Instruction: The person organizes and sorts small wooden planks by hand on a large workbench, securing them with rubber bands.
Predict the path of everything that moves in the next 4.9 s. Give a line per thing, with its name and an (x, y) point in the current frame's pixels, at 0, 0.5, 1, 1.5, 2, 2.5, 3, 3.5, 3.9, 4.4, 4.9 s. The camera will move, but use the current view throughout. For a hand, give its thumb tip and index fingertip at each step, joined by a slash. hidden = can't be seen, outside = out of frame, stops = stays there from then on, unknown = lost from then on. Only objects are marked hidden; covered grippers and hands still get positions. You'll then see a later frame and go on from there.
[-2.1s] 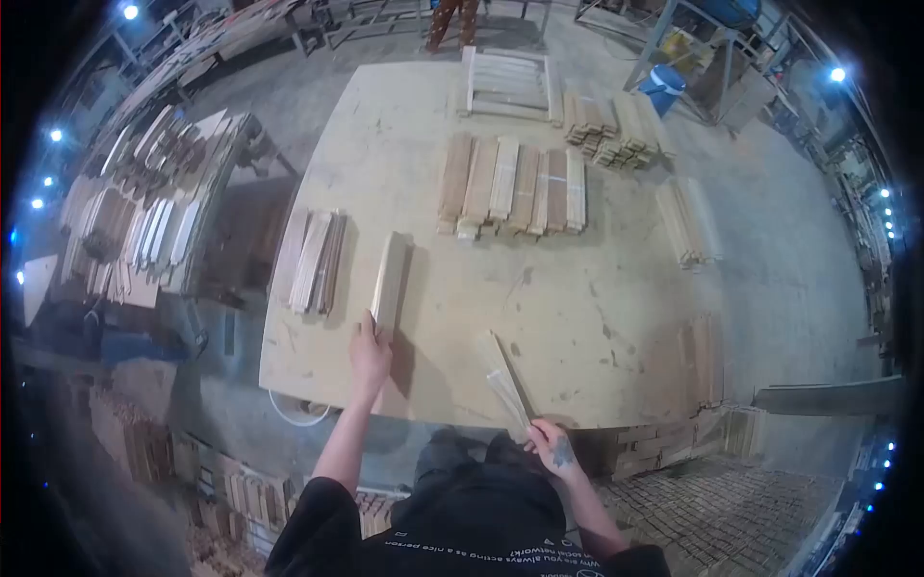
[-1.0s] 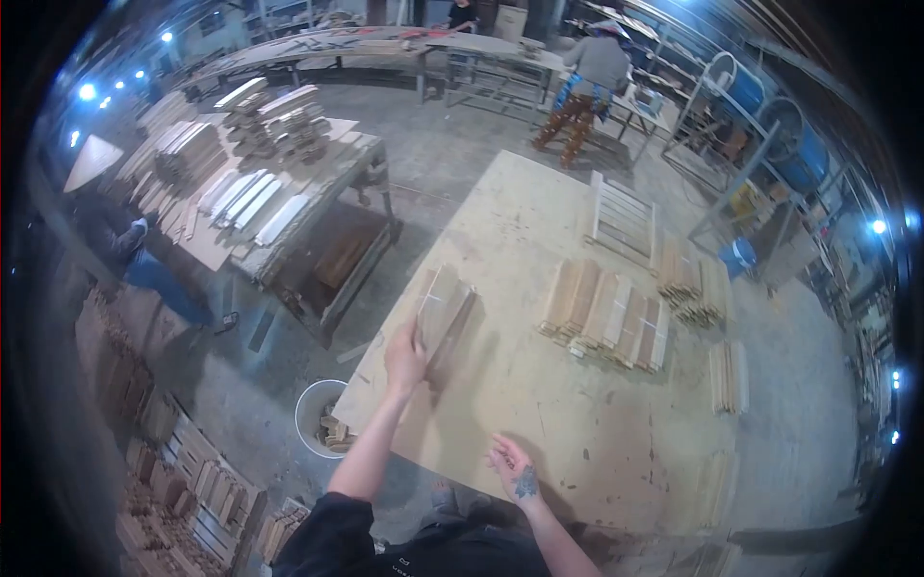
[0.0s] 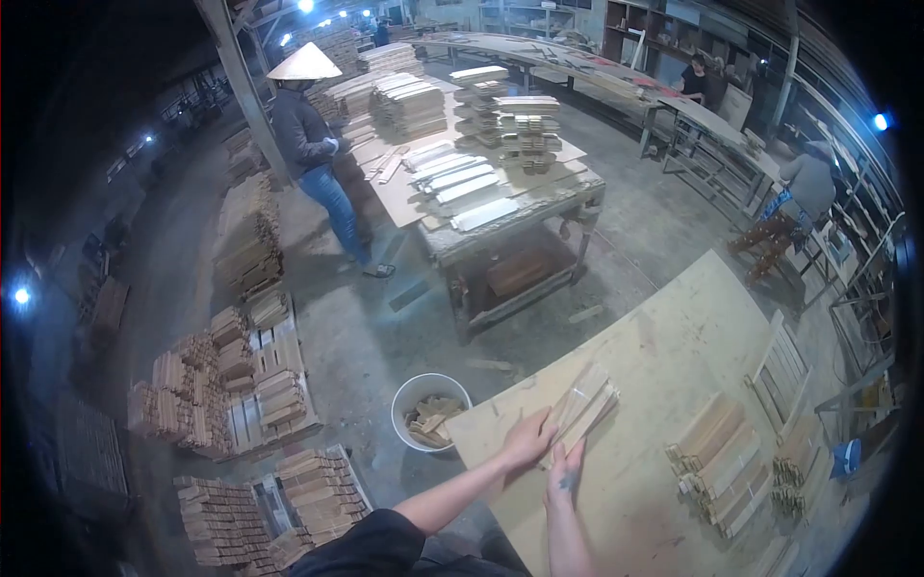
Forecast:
bundle of short wooden planks: (580, 411) (461, 486) (385, 396) (344, 215) (409, 150) (430, 145) (421, 140) hidden hidden hidden hidden
left hand: (556, 427)/(547, 408) (429, 498)/(437, 471) (351, 415)/(361, 387) (283, 277)/(285, 270) (274, 250)/(275, 252) (309, 166)/(311, 165) (370, 151)/(377, 151) (336, 292)/(341, 297) (341, 418)/(346, 414) (402, 507)/(416, 499) outside
right hand: (559, 444)/(578, 433) (457, 501)/(461, 491) (386, 411)/(397, 408) (336, 220)/(351, 231) (401, 149)/(408, 158) (428, 146)/(442, 159) (380, 203)/(395, 203) (271, 442)/(271, 449) (261, 440)/(261, 440) (306, 521)/(315, 516) outside

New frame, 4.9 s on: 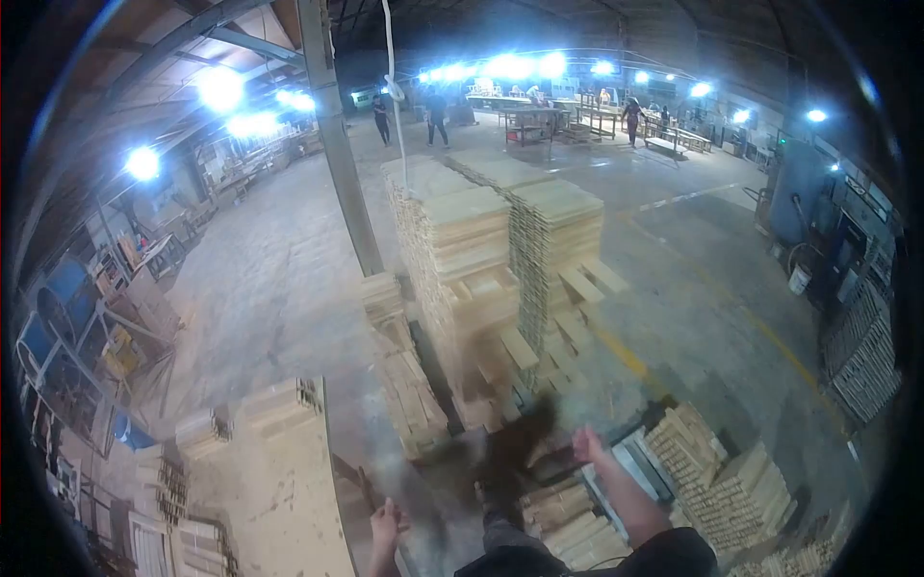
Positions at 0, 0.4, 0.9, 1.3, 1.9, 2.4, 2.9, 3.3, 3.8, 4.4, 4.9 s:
large stack of wooden planks: (471, 224) (471, 224) (465, 214) (452, 222) (440, 233) (434, 231) (357, 327) (268, 476) (264, 500) (199, 489) (220, 573)
left hand: (389, 500)/(398, 506) (394, 309)/(405, 326) (422, 227)/(423, 240) (402, 248)/(408, 258) (393, 279)/(401, 286) (389, 287)/(401, 290) (341, 387)/(356, 384) (279, 508)/(292, 502) (234, 510)/(241, 513) (279, 510)/(287, 532) outside
right hand: (584, 424)/(573, 432) (520, 249)/(515, 256) (511, 245)/(516, 243) (495, 244)/(503, 251) (481, 248)/(476, 262) (477, 252)/(467, 270) (436, 317)/(429, 333) (365, 452)/(362, 462) (361, 489)/(357, 496) (335, 536)/(329, 533) (320, 576)/(310, 569)

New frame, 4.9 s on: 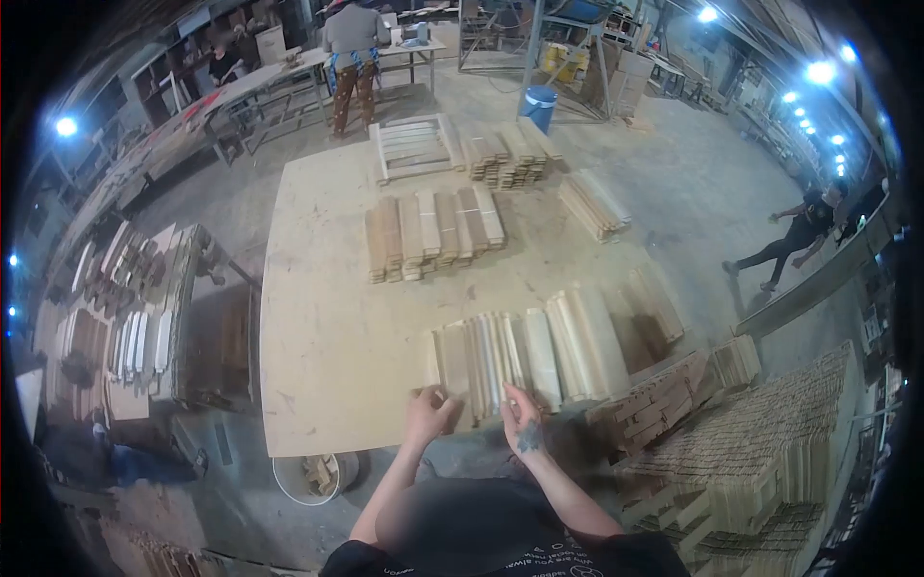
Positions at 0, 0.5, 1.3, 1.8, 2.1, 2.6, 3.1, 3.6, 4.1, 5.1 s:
large stack of wooden planks: (531, 353) (511, 346) stops
tan wooden plank: hidden (379, 369) (320, 382) (326, 369) (320, 373) (320, 373) (320, 373) (319, 370) (318, 376) (313, 376)
pale wooden plank: hidden (452, 370) (382, 377) (382, 377) (377, 368) (371, 370) (362, 379) (362, 379) (357, 384) (354, 386)
pale wooden plank: hidden hidden (433, 368) (434, 371) (425, 370) (403, 375) (400, 375) (387, 384) (376, 385) (374, 387)
pale plank with white mark: hidden hidden hidden hidden (444, 363) (439, 368) (433, 373) (431, 375) (392, 379) (386, 381)
left hand: (457, 402)/(435, 387) (409, 401)/(400, 393) (326, 413)/(322, 409) (360, 407)/(341, 389) (393, 387)/(384, 368) (389, 395)/(385, 377) (406, 390)/(396, 369) (358, 397)/(345, 380) (353, 413)/(337, 391) (358, 418)/(351, 399)
right hand: (503, 403)/(507, 387) (451, 396)/(471, 371) (395, 400)/(405, 380) (440, 414)/(448, 385) (425, 417)/(434, 383) (439, 406)/(446, 379) (451, 405)/(452, 384) (444, 407)/(446, 380) (391, 416)/(401, 382) (413, 419)/(431, 388)

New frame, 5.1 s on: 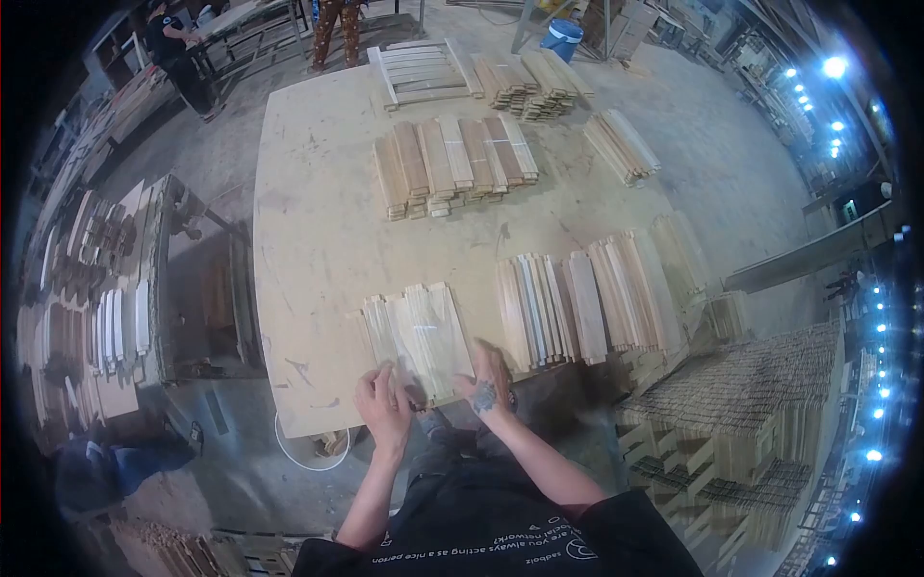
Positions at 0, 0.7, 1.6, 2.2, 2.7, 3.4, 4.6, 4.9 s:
whitish wooden plank: hidden hidden hidden (527, 294) (527, 294) (506, 326) (452, 330) (436, 331)
row of wooden planks: (414, 343) (414, 347) (404, 355) (402, 356) (393, 357) (397, 356) (403, 353) (392, 353)
left hand: (398, 386)/(388, 366) (482, 358)/(470, 327) (483, 351)/(479, 320) (494, 351)/(489, 320) (475, 347)/(460, 322) (474, 350)/(471, 323) (499, 359)/(495, 331) (482, 358)/(480, 331)
right hand: (457, 379)/(475, 342) (506, 352)/(518, 323) (518, 343)/(524, 317) (511, 353)/(530, 323) (516, 350)/(526, 325) (519, 354)/(521, 329) (543, 338)/(551, 312) (532, 347)/(540, 320)

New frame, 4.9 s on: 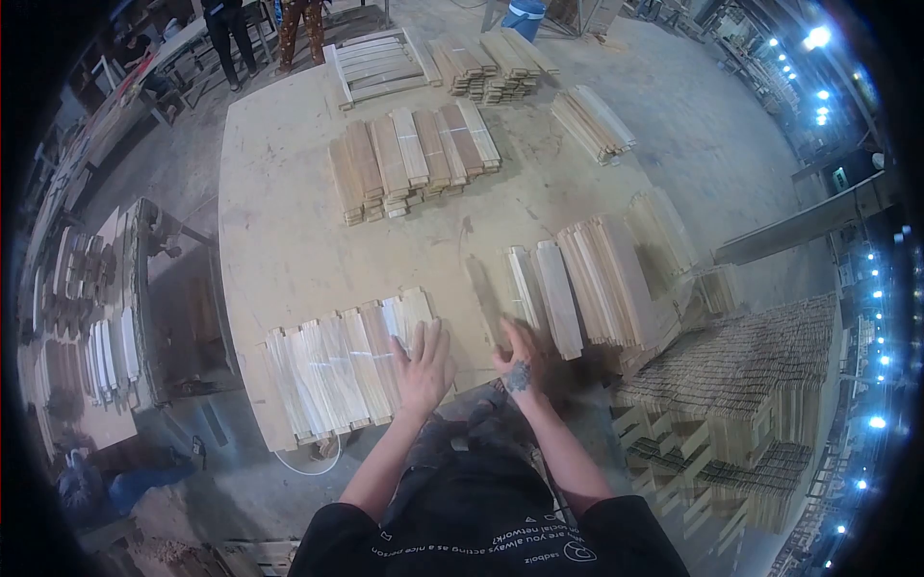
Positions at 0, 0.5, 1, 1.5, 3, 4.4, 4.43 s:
row of wooden planks: (357, 364) (353, 367) (366, 362) (373, 362) (385, 356) stops
left hand: (449, 362)/(444, 335) (459, 349)/(451, 325) (467, 364)/(463, 337) (346, 383)/(325, 366) (295, 388)/(274, 381) (260, 408)/(245, 406) (260, 408)/(245, 405)
right hand: (500, 347)/(506, 319) (486, 355)/(486, 335) (510, 339)/(528, 310) (492, 357)/(494, 337) (497, 352)/(509, 330) (569, 322)/(574, 306) (570, 322)/(574, 305)

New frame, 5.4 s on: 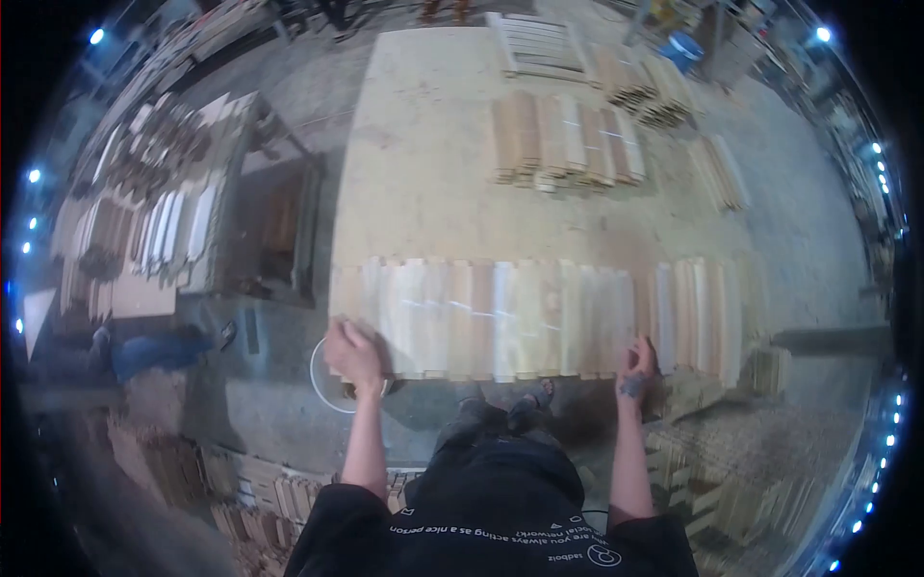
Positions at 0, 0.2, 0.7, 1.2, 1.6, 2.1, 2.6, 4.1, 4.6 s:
tan wooden plank: (348, 317) (346, 315) (351, 327) (366, 312) (367, 312) (372, 320) (390, 322) (506, 309) (496, 264)
row of wooden planks: (498, 320) (497, 320) (488, 320) (509, 321) (510, 323) (512, 328) (521, 324) stops
left hand: (349, 326)/(340, 320) (351, 333)/(348, 324) (347, 377)/(345, 370) (371, 353)/(364, 349) (392, 353)/(369, 350) (384, 371)/(365, 361) (393, 369)/(389, 365) (518, 353)/(518, 345) (493, 312)/(493, 304)
right hand: (628, 350)/(643, 336) (632, 352)/(646, 337) (626, 353)/(642, 337) (627, 347)/(645, 336) (626, 345)/(646, 336) (619, 351)/(638, 339) (505, 412)/(499, 398) (552, 404)/(546, 394) (579, 385)/(570, 380)

